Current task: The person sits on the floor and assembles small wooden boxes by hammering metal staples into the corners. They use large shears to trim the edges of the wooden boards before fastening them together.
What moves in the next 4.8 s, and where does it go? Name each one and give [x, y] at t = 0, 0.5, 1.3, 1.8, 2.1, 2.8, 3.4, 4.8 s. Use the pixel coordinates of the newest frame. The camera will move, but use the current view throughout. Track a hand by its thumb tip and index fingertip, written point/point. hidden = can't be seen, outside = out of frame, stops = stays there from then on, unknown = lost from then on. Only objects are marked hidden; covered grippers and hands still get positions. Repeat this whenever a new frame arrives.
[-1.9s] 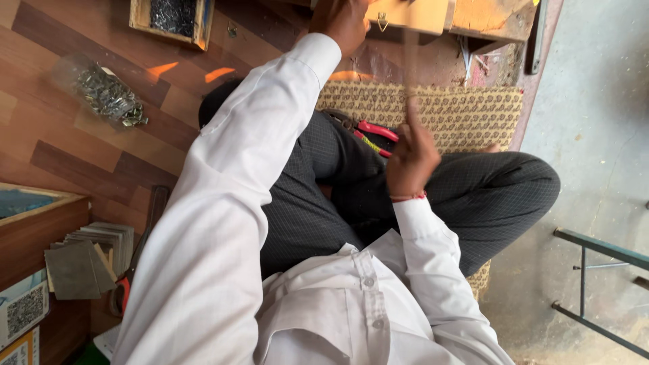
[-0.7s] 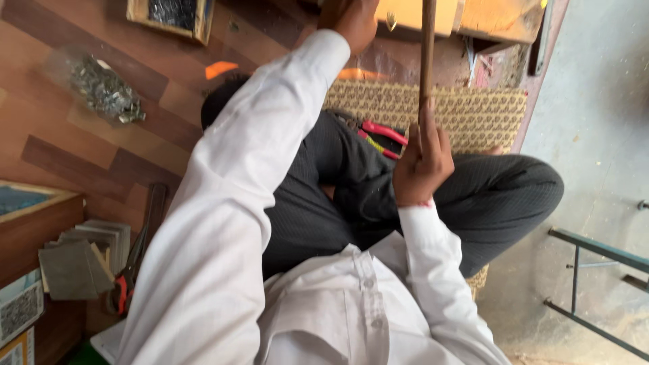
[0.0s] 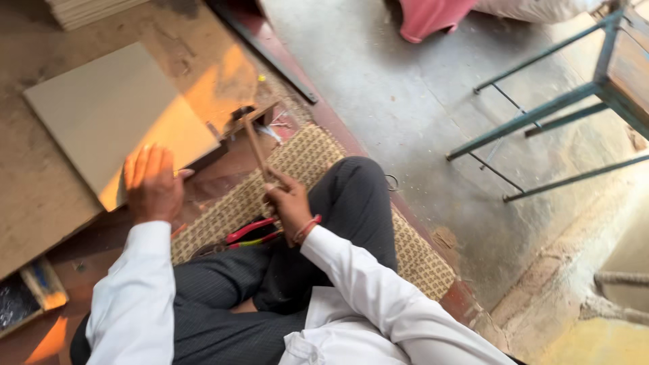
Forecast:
wooden-handled hammer: [260, 162] [251, 156] [256, 147] [214, 145] [225, 150] [260, 130] [250, 134] [263, 161]
square wooden board: [120, 120] [57, 90] [144, 149] [161, 145] [168, 150] [149, 147] [126, 110] outside
left hand: [184, 165]/[168, 150] [4, 173]/outside [132, 168]/[146, 185] [145, 163]/[129, 189] [146, 165]/[127, 190] [120, 179]/[116, 197] [150, 159]/[152, 167] [191, 163]/[194, 164]
right hand: [270, 186]/[270, 168] [256, 187]/[259, 165] [272, 192]/[268, 165] [251, 192]/[232, 176] [256, 198]/[234, 184] [267, 160]/[261, 140] [237, 151]/[234, 146] outside

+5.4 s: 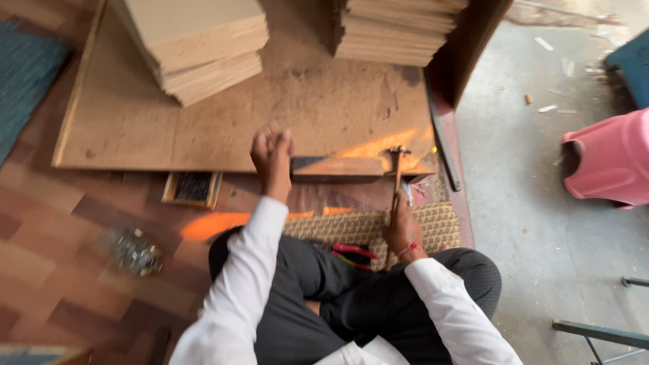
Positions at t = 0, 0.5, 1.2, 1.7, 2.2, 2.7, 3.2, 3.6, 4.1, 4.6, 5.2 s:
wooden-handled hammer: [396, 195] [413, 158] stops
square wooden board: [193, 14] [219, 39] [256, 72] [372, 105] [317, 115] [314, 105] [332, 117] [346, 126] [347, 132] [355, 134] [357, 127]
large metal shears: hidden hidden hidden hidden hidden [461, 281] [548, 249] [414, 196] [401, 188] [394, 170] [398, 150]
right hand: [391, 215]/[404, 183] [410, 169]/[426, 159] [393, 164]/[392, 155] [369, 167]/[377, 156] [476, 236]/[483, 227] [465, 298]/[468, 285] [500, 267]/[520, 257] [391, 227]/[425, 194] [381, 213]/[410, 200] [368, 203]/[403, 180] [366, 190]/[411, 158]

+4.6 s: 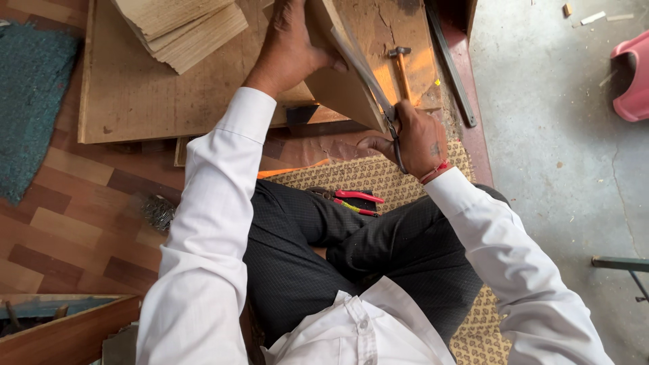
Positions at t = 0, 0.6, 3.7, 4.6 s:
square wooden board: [345, 76] [342, 67] hidden [326, 59]
large metal shears: [385, 106] [379, 80] [359, 86] [367, 57]
left hand: [341, 63]/outside [355, 79]/outside unknown
right hand: [361, 145]/[397, 117] [351, 128]/[395, 88] [340, 126]/[372, 96] [330, 92]/[373, 68]

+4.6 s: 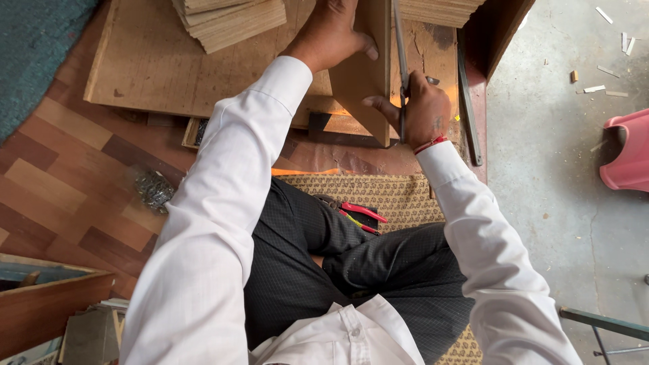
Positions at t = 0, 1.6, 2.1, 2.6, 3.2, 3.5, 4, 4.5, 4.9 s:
square wooden board: [363, 73] hidden [352, 85] [358, 86] [368, 94] [370, 92] [336, 65] [318, 51] [343, 66]
large metal shears: [404, 81] [423, 144] [416, 139] [407, 121] [418, 96] [495, 118] [474, 260] [469, 244] [478, 238]
right hand: [361, 106]/[407, 92] [398, 175]/[432, 152] [389, 174]/[426, 149] [376, 165]/[418, 134] [379, 142]/[427, 114] [448, 149]/[479, 137] [470, 275]/[484, 273] [472, 263]/[474, 258] [477, 255]/[485, 251]

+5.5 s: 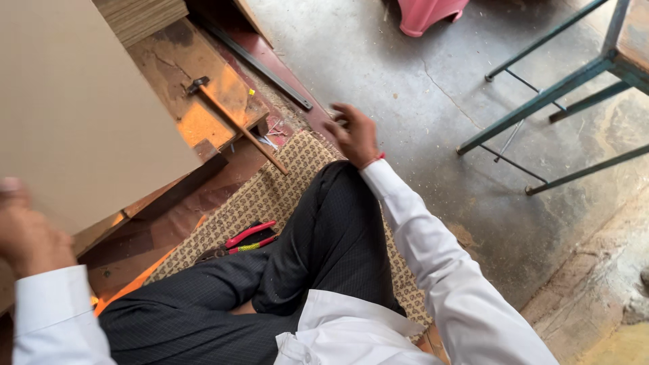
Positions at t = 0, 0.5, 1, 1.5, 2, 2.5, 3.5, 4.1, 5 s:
square wooden board: [71, 112] [132, 158] [121, 136] [120, 135] [146, 175] stops
small metal hanger clip: hidden hidden hidden hidden hidden hidden [198, 186] [181, 166] [179, 171]
left hand: [16, 178]/[36, 170] [99, 169]/[84, 157] [164, 207]/[138, 190] [154, 209]/[124, 193] [43, 303]/[38, 306] [121, 266]/[119, 257] [141, 221]/[141, 221] [135, 266]/[127, 259] [118, 263]/[117, 261]
right hand: [322, 127]/[329, 109] [212, 150]/[197, 124] [218, 155]/[204, 147] [212, 161]/[197, 142] [236, 179]/[233, 170] [240, 226]/[240, 216] [193, 185]/[196, 186] [178, 163]/[180, 166] [178, 165]/[184, 168]

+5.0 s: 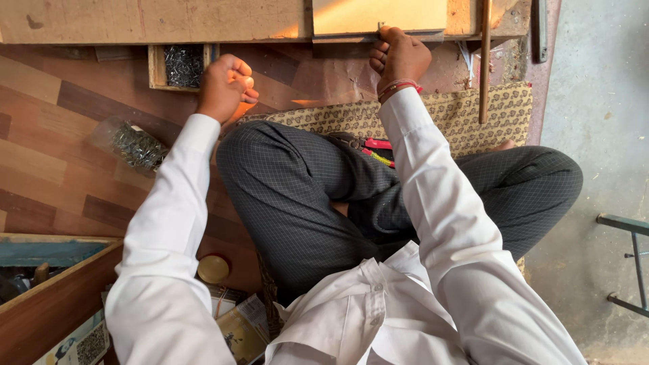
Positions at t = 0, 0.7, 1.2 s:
left hand: [252, 72]/[252, 70] outside [389, 10]/[386, 12]

